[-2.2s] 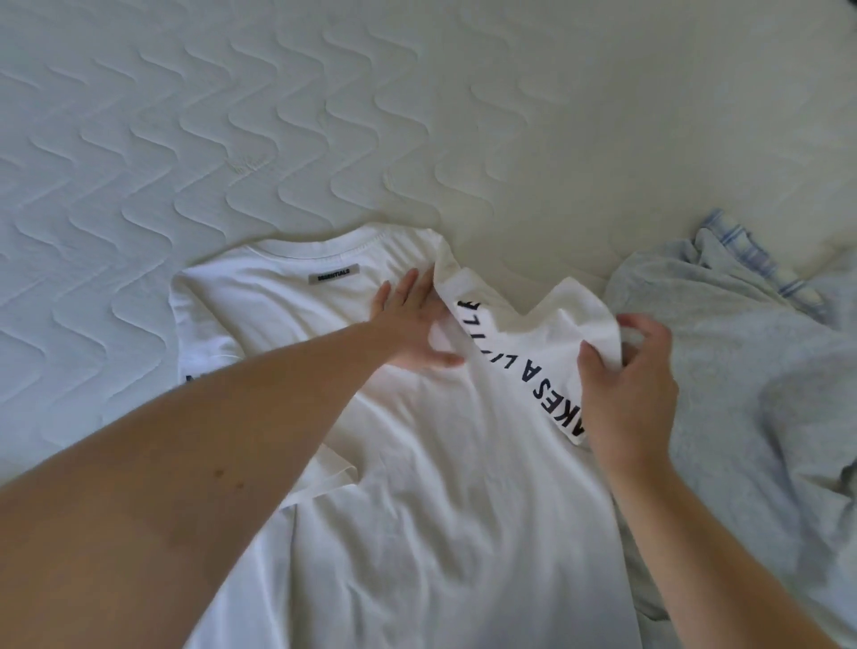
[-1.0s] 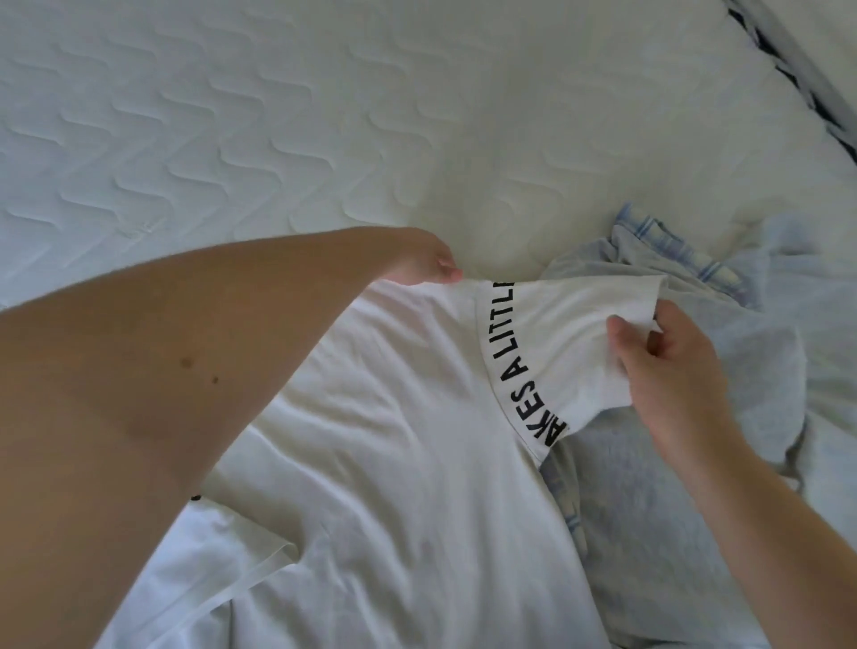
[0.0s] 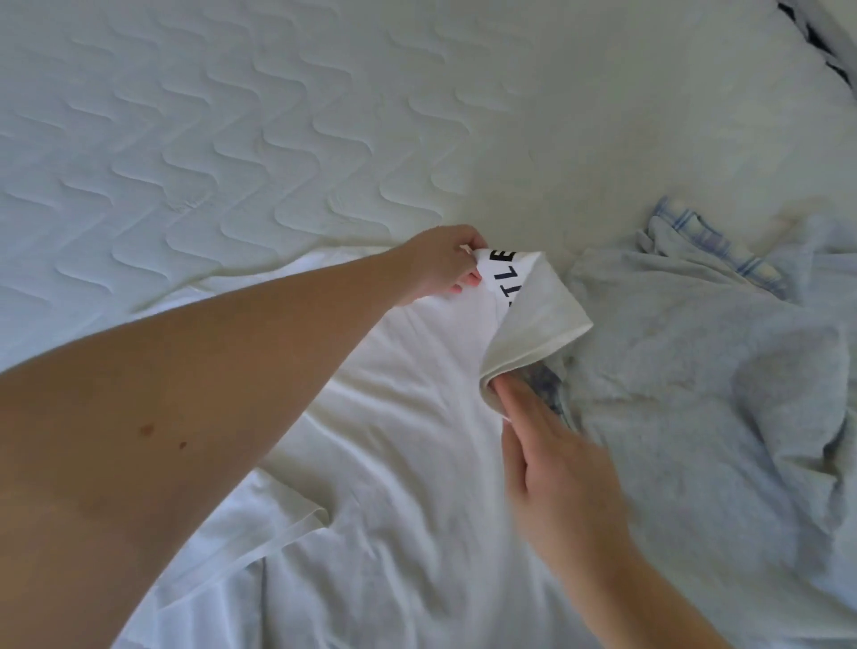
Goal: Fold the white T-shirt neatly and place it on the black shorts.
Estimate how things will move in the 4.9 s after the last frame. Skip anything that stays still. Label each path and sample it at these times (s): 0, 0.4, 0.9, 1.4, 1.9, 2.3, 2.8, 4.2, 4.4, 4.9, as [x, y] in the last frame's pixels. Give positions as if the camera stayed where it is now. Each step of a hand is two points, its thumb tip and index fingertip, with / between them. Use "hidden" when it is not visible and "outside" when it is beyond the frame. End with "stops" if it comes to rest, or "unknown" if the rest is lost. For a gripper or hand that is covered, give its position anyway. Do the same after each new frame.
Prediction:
white T-shirt with black lettering: [388, 482] [332, 519] [317, 524] [326, 544] [337, 588] [348, 541] [348, 607] outside [320, 641] outside
left hand: [468, 261]/[484, 263] [364, 292]/[390, 283] [356, 300]/[368, 297] [336, 371]/[328, 326] [278, 338]/[266, 330] [459, 519]/[448, 550] outside/[522, 641] outside [389, 623]/[391, 638] [332, 587]/[326, 543]
right hand: [510, 421]/[490, 369] [375, 497]/[363, 422] [343, 473]/[345, 418] [396, 510]/[395, 496] [422, 563]/[430, 507] [510, 647]/[527, 602] outside outside outside outside/[462, 642]

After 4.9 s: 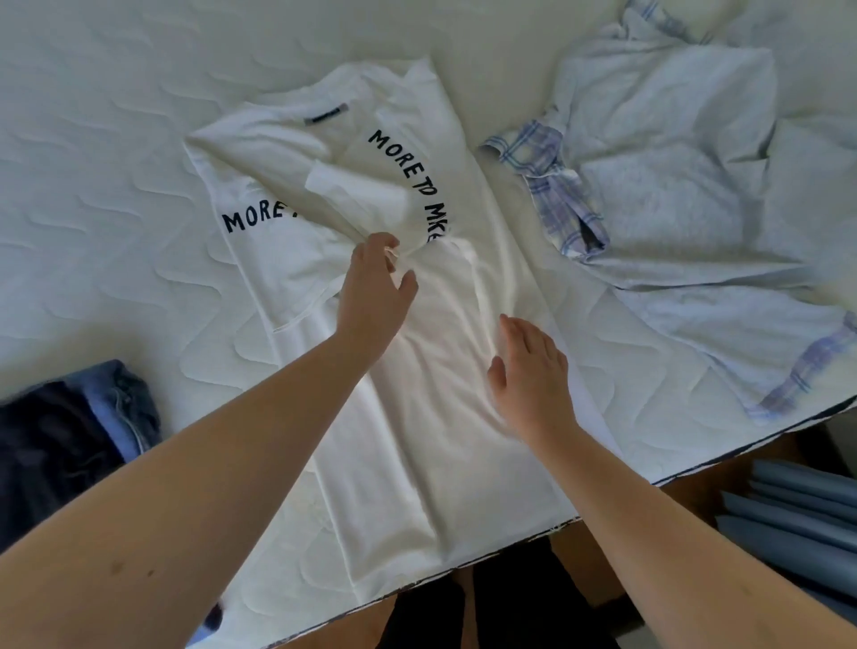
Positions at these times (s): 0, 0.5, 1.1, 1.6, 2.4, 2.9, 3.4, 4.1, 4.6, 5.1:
white T-shirt with black lettering: [408, 328] [406, 297] [390, 275] [394, 274] [416, 277] [396, 275] [399, 273] [395, 275] [389, 271] [388, 279]
left hand: [410, 273]/[401, 246] [368, 232]/[389, 222] [458, 259]/[445, 271] [457, 264]/[440, 262] [406, 173]/[398, 165] [416, 92]/[398, 89] [434, 62]/[426, 62] [372, 163]/[345, 161] [359, 175]/[340, 181] [330, 157]/[319, 164]
right hand: [500, 360]/[507, 318] [484, 281]/[487, 243] [486, 334]/[504, 328] [494, 329]/[508, 348] [463, 191]/[451, 185] [465, 158]/[457, 150] [467, 156]/[470, 169] [465, 164]/[478, 168] [431, 254]/[409, 228] [432, 258]/[416, 246]

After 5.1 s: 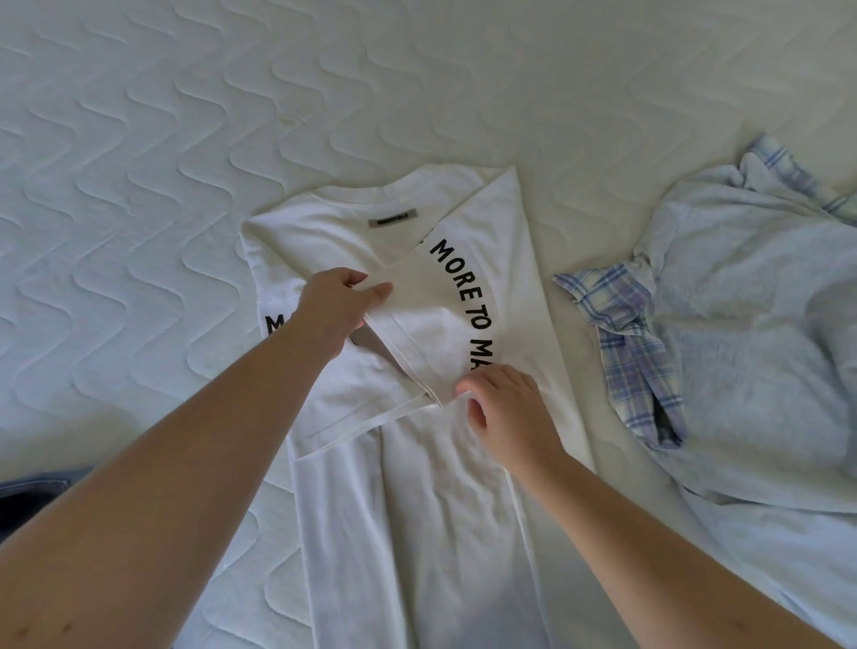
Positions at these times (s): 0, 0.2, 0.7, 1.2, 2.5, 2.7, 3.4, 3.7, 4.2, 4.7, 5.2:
white T-shirt with black lettering: [428, 428] [432, 427] [438, 439] [438, 414] [439, 418] [438, 417] [439, 409] [438, 411] [442, 417] [464, 432] [459, 437]
left hand: [390, 283]/[376, 283] [418, 298]/[424, 278] [508, 362]/[516, 342] [477, 279]/[468, 279] [474, 310]/[467, 318] [462, 282]/[467, 316] [467, 280]/[472, 316] [477, 292]/[475, 317] [475, 317]/[468, 322] [462, 372]/[455, 381] [445, 396]/[437, 389]
right hand: [480, 406]/[465, 391] [493, 394]/[459, 384] [515, 288]/[496, 295] [511, 339]/[514, 348] [477, 200]/[472, 186] [486, 188]/[501, 182] [501, 174]/[520, 180] [507, 170]/[525, 187] [482, 237]/[496, 198] [493, 230]/[503, 193] [512, 382]/[511, 339]

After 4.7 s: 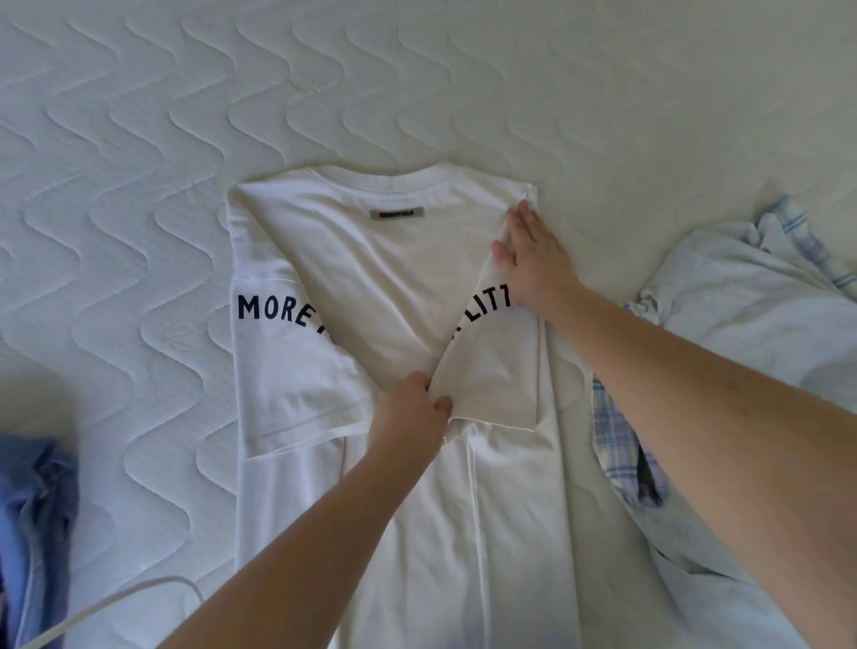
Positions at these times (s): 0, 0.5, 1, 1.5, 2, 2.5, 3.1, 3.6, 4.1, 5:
white T-shirt with black lettering: [435, 455] [430, 462] [397, 452] [400, 464] [397, 492] [404, 487] [398, 502] [398, 501] [397, 525] outside
left hand: [444, 391]/[435, 399] [422, 416]/[415, 407] [355, 457]/[348, 402] [353, 643]/[329, 572] outside outside outside outside outside outside
right hand: [501, 244]/[517, 207] [496, 410]/[502, 364] [424, 458]/[438, 404] [442, 600]/[475, 546] outside outside outside outside outside outside

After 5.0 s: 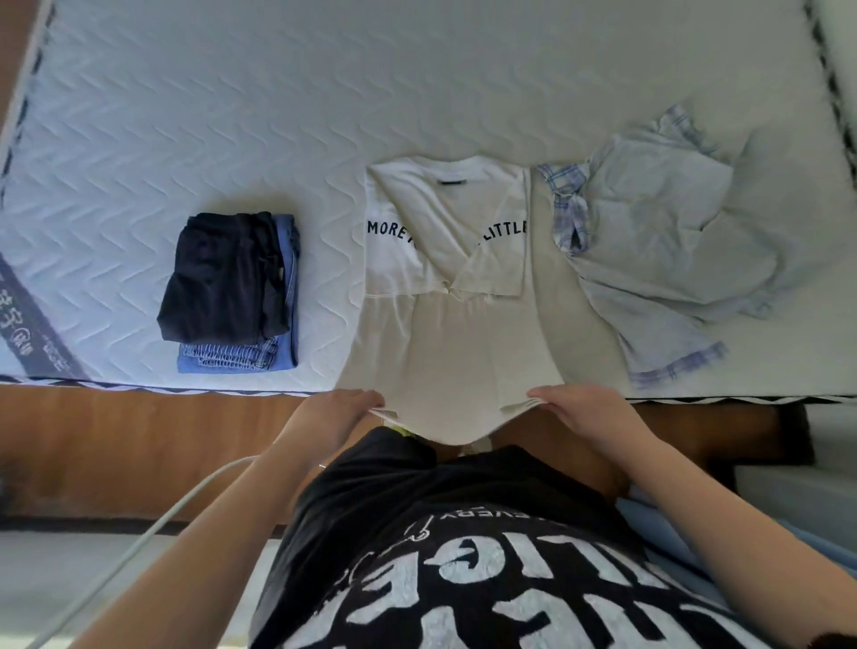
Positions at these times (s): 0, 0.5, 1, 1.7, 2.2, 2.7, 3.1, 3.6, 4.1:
white T-shirt with black lettering: [449, 294] [437, 258] [443, 205] [450, 234] [450, 233] [449, 234] [449, 223] [443, 85] [436, 81]
left hand: [365, 410]/[382, 400] [348, 315]/[369, 310] [363, 194]/[392, 202] [396, 166]/[395, 166] [394, 159]/[389, 161] [396, 173]/[385, 164] [389, 169]/[390, 164] [369, 46]/[380, 31] [346, 106]/[365, 94]
right hand: [543, 403]/[528, 389] [524, 289]/[522, 304] [531, 188]/[517, 187] [510, 171]/[508, 170] [510, 168]/[510, 166] [503, 180]/[510, 162] [508, 172]/[515, 161] [535, 54]/[528, 44] [527, 107]/[512, 95]

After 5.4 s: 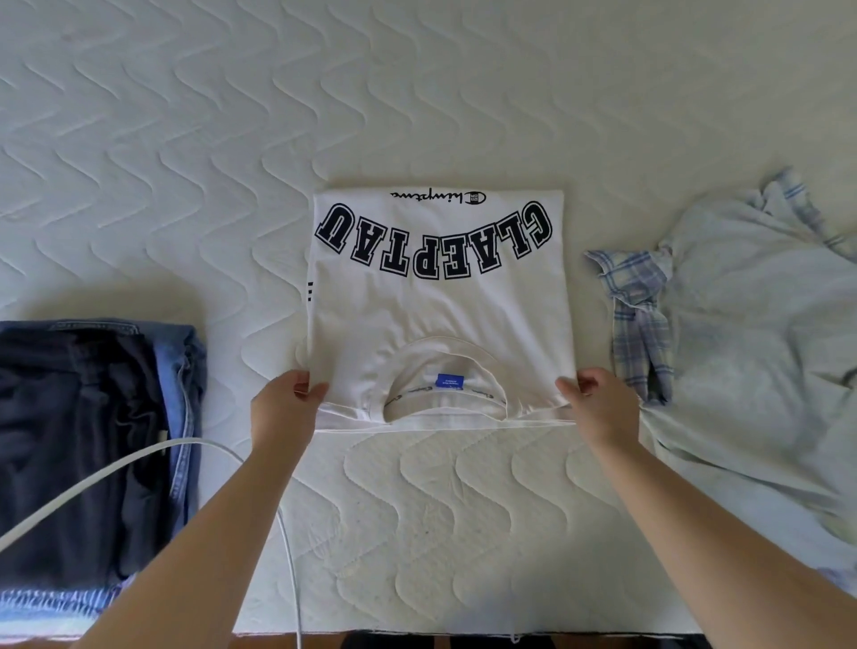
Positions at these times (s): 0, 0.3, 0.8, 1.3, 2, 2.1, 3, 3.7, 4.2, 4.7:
white T-shirt with black lettering: [441, 308] [439, 307] [441, 309] [442, 316] outside hidden hidden hidden hidden hidden
left hand: [319, 380]/[313, 380] [314, 383]/[307, 380] [327, 364]/[315, 377] [335, 375]/[338, 377] unknown
right hand: [561, 377]/[570, 382] [565, 381]/[558, 392] [546, 372]/[558, 394] [550, 369]/[538, 377] outside unknown

